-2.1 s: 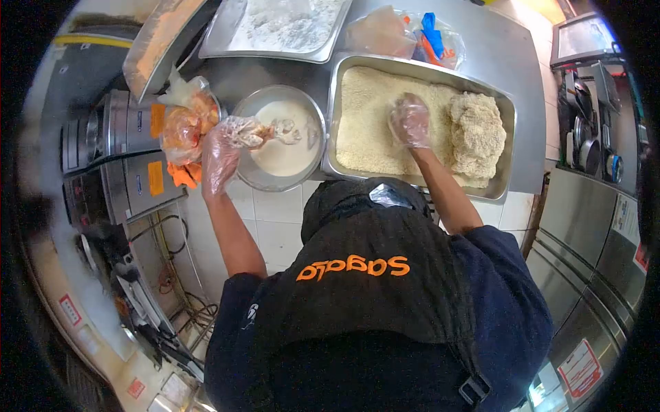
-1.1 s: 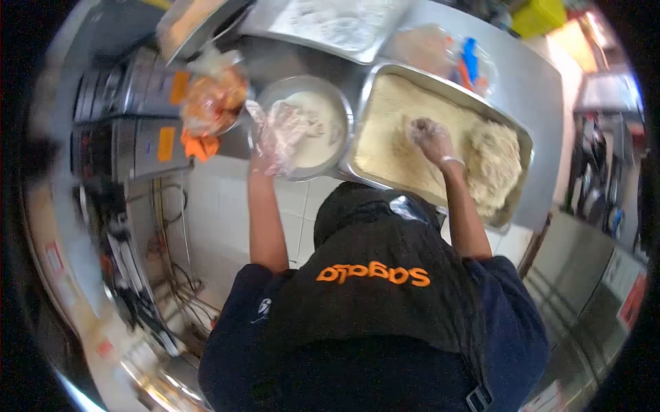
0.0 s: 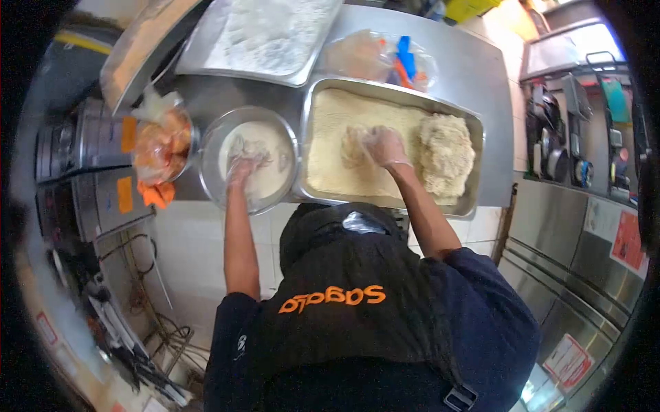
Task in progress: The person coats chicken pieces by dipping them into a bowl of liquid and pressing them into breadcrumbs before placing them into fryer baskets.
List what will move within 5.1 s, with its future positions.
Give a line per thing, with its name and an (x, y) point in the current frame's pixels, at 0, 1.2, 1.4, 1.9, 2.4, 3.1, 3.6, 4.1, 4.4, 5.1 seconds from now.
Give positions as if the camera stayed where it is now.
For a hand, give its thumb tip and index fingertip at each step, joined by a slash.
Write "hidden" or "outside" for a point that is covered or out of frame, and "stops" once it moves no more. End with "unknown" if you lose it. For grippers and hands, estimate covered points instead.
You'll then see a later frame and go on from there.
chicken piece: (354, 147) hidden hidden hidden hidden (375, 129) (359, 131) (372, 127) (379, 126) (394, 127)
chicken piece: (253, 152) (264, 156) (266, 149) (260, 147) (257, 146) (250, 150) (246, 156) (248, 149) stops
left hand: (253, 156)/(254, 150) (247, 164)/(249, 160) (269, 171)/(258, 164) (266, 154)/(266, 146) (253, 154)/(256, 151) (254, 148)/(257, 145) (239, 151)/(241, 145) (242, 148)/(247, 146) (247, 149)/(250, 145) (246, 156)/(244, 154)
right hand: (359, 143)/(368, 140) (353, 108)/(361, 107) (337, 119)/(345, 116) (347, 128)/(353, 125) (340, 131)/(357, 112) (373, 139)/(381, 128) (328, 157)/(327, 151) (368, 137)/(372, 129) (377, 125)/(379, 122) (389, 129)/(407, 122)

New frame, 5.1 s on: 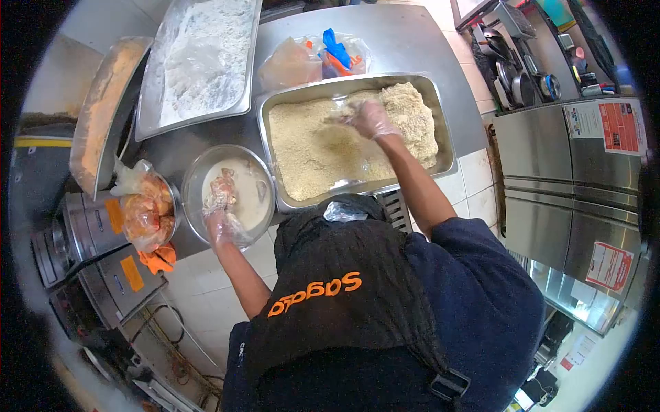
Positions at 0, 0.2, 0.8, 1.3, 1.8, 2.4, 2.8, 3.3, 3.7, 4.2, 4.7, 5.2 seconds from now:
chicken piece: (345, 115) (376, 101) (403, 103) stops
chicken piece: (224, 187) (222, 187) (207, 196) (206, 199) (268, 155) (315, 136) (315, 136) (315, 136) (314, 140) (312, 145) (311, 149) (307, 127)
chicken piece: hidden hidden (226, 174) (226, 174) hidden hidden hidden (238, 178) (225, 186) (236, 185) (227, 185) (226, 176)
left hand: (224, 193)/(222, 191) (215, 198)/(216, 195) (206, 197)/(204, 190) (205, 196)/(205, 192) (280, 152)/(272, 145) (232, 172)/(229, 163) (249, 183)/(239, 182) (241, 189)/(236, 182) (227, 181)/(228, 174) (231, 188)/(232, 179) (227, 196)/(226, 192) (221, 186)/(224, 182)
right hand: (341, 118)/(355, 106) (378, 94)/(387, 88) (416, 83)/(429, 83) (281, 150)/(278, 134) (338, 118)/(340, 107) (330, 114)/(330, 110) (360, 155)/(356, 152) (329, 113)/(335, 117) (284, 131)/(291, 126) (295, 137)/(301, 128) (305, 152)/(311, 136) (319, 139)/(317, 121)

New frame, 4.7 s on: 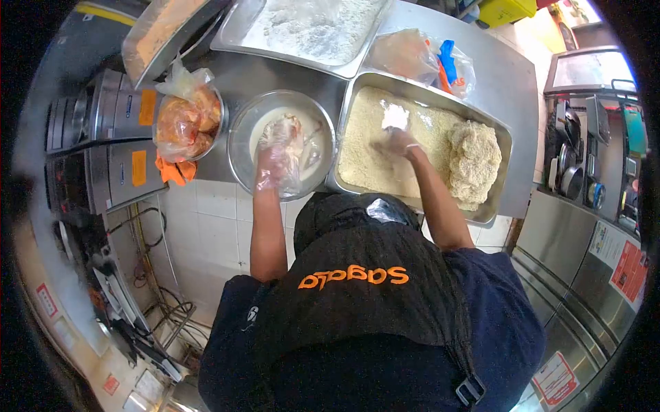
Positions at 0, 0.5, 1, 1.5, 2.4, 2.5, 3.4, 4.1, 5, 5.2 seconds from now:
chicken piece: (389, 145) (409, 133) (399, 136) (399, 136) hidden hidden (409, 137) (400, 135) stops
left hand: (280, 144)/(280, 139) (280, 133)/(285, 130) (286, 136)/(286, 130) (284, 138)/(286, 134) (286, 132)/(291, 129) (289, 131)/(291, 126) (283, 140)/(283, 131) (280, 142)/(285, 130) (280, 146)/(279, 145) (277, 141)/(280, 144)
right hand: (376, 141)/(387, 127) (400, 140)/(405, 122) (394, 171)/(401, 164) (376, 134)/(370, 127) (378, 130)/(383, 123) (378, 129)/(384, 121) (404, 149)/(412, 134) (354, 157)/(360, 156) (401, 117)/(408, 115) (395, 132)/(404, 128)

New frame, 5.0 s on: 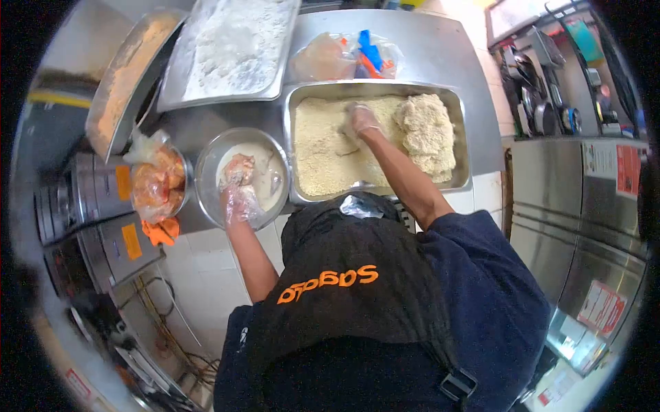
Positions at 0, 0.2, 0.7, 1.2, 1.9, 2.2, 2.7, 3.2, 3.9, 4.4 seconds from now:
chicken piece: (353, 132) (350, 135) (396, 119) (427, 119) stops
chicken piece: (239, 170) (236, 171) (238, 165) (232, 170) (223, 181) (222, 181) (220, 186) (266, 148) (331, 140) (331, 140)
left hand: (241, 180)/(241, 180) (237, 177)/(242, 178) (236, 173)/(238, 172) (231, 170)/(228, 165) (222, 177)/(218, 173) (221, 180)/(216, 174) (215, 186)/(213, 181) (261, 157)/(257, 148) (242, 165)/(235, 158) (278, 179)/(268, 171)
right hand: (346, 119)/(353, 114) (342, 134)/(351, 127) (401, 126)/(407, 111) (445, 114)/(453, 100) (362, 117)/(362, 119) (374, 104)/(373, 105) (307, 163)/(302, 144) (361, 124)/(366, 115) (367, 144)/(367, 139) (349, 166)/(358, 161)

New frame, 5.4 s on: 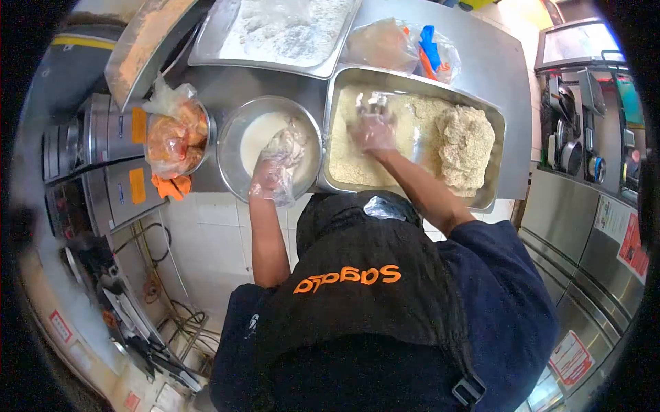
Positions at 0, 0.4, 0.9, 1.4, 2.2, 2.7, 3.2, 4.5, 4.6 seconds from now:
chicken piece: hidden hidden (379, 129) (388, 125) (390, 119) (391, 115) (409, 123) hidden hidden
chicken piece: (287, 145) (280, 142) (273, 143) (270, 143) (269, 147) (267, 139) (270, 140) (254, 150) (255, 154)
left hand: (280, 140)/(289, 133) (267, 154)/(268, 148) (280, 145)/(279, 139) (269, 144)/(270, 138) (270, 144)/(274, 134) (267, 144)/(269, 135) (268, 142)/(272, 129) (253, 147)/(250, 138) (254, 150)/(253, 140)
right hand: (353, 123)/(363, 109) (361, 114)/(368, 105) (372, 135)/(377, 124) (396, 152)/(403, 140) (378, 127)/(387, 120) (390, 111)/(390, 107) (406, 127)/(415, 121) (380, 138)/(400, 114) (379, 135)/(396, 108)

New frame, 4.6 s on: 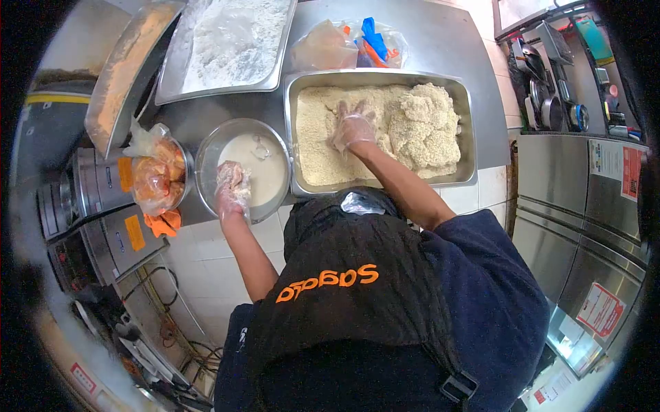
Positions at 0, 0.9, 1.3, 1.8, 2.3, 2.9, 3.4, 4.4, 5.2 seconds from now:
chicken piece: (232, 177) (236, 174) (225, 180) (223, 177) (287, 129) (327, 124) (327, 124) (326, 120) hidden
chicken piece: (262, 149) (262, 149) (262, 149) (262, 149) (262, 149) (262, 149) (264, 149) (242, 165) (246, 168)
left hand: (228, 172)/(226, 163) (239, 174)/(234, 165) (227, 179)/(227, 172) (220, 175)/(221, 171) (279, 123)/(278, 120) (250, 142)/(241, 135) (271, 153)/(265, 152) (227, 169)/(242, 155) (247, 182)/(245, 175)
right hand: (340, 133)/(350, 104) (382, 86)/(383, 85) (335, 122)/(335, 118) (315, 151)/(311, 130) (367, 112)/(368, 110) (345, 157)/(354, 154) (308, 163)/(306, 161) (315, 126)/(327, 117) (309, 126)/(317, 121)

